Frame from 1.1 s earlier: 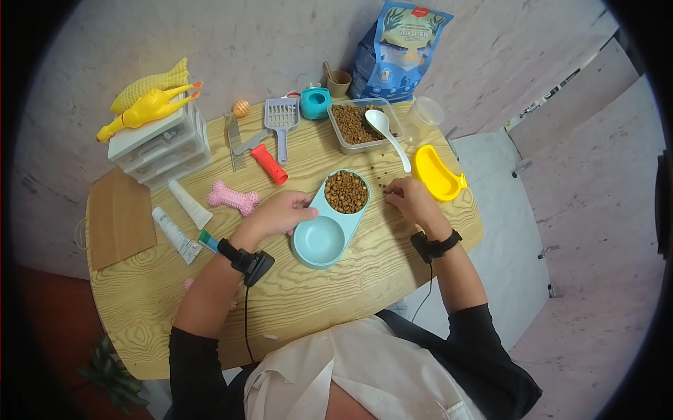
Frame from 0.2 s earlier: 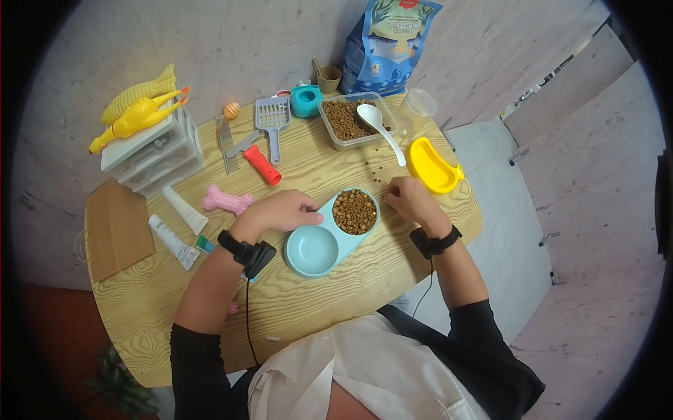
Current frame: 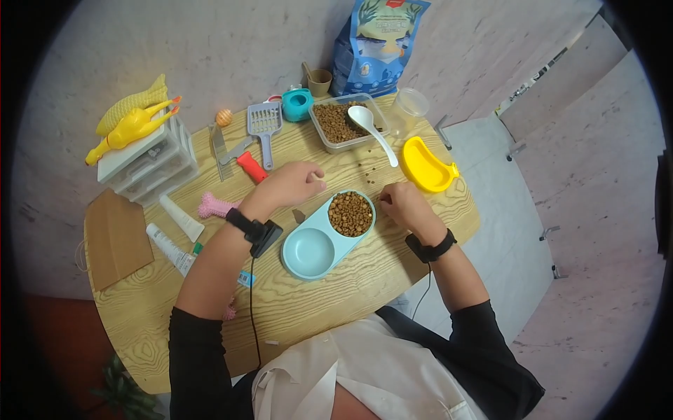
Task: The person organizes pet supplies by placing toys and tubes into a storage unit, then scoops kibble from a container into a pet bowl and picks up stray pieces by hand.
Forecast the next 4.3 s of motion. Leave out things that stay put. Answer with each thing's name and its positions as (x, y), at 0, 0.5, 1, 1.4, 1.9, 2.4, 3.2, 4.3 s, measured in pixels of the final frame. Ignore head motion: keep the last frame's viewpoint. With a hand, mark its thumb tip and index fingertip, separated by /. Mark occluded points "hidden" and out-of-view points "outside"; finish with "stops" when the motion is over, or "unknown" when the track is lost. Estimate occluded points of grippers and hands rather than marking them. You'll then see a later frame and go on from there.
left hand: (322, 185)/(318, 177) (352, 179)/(371, 174) (365, 185)/(379, 173) (372, 182)/(372, 178) (354, 179)/(357, 169) (354, 182)/(356, 175) (324, 188)/(324, 185) (320, 191)/(320, 189)
right hand: (385, 203)/(385, 201) (385, 213)/(389, 208) (376, 205)/(375, 207) (391, 175)/(392, 169) (373, 164)/(370, 158) (373, 159)/(371, 157) (386, 201)/(387, 198) (381, 220)/(378, 214)

